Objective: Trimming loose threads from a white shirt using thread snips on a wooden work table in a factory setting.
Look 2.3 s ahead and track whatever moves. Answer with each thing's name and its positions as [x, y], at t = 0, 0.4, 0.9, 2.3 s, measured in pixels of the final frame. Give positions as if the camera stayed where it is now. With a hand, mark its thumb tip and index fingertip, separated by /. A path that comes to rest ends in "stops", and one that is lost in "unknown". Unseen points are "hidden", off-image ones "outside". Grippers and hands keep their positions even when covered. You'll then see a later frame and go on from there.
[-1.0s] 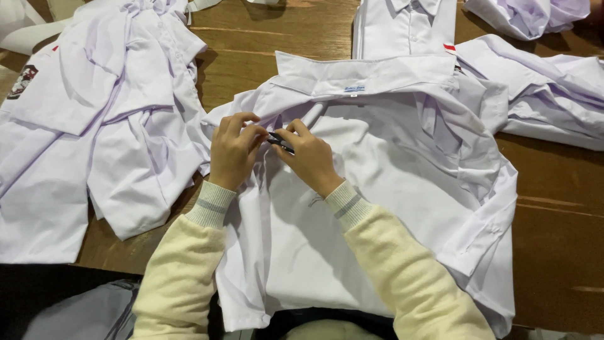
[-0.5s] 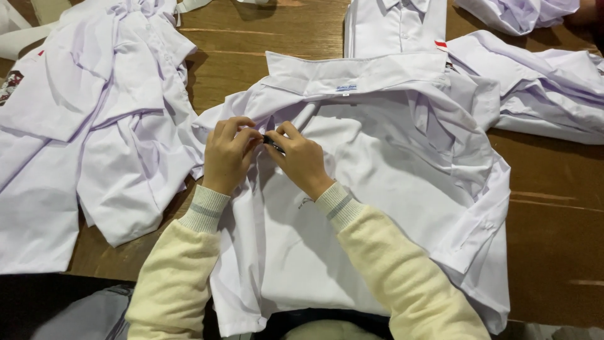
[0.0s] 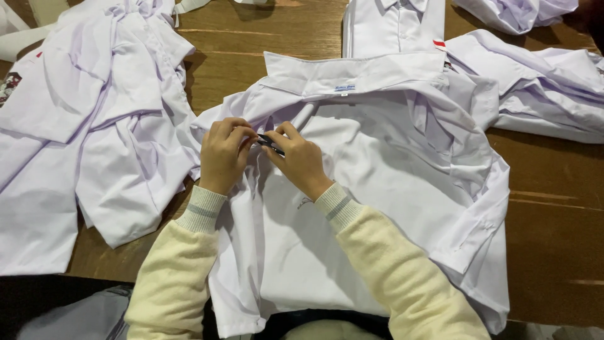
black thread snips: [270, 144] [270, 144] [271, 144] [296, 128]
left hand: [255, 136]/[252, 138] [255, 136]/[252, 137] [255, 137]/[253, 138] [180, 299]/[168, 303]
right hand: [266, 147]/[267, 136] [266, 148]/[268, 137] [266, 145]/[268, 140] [290, 129]/[290, 124]

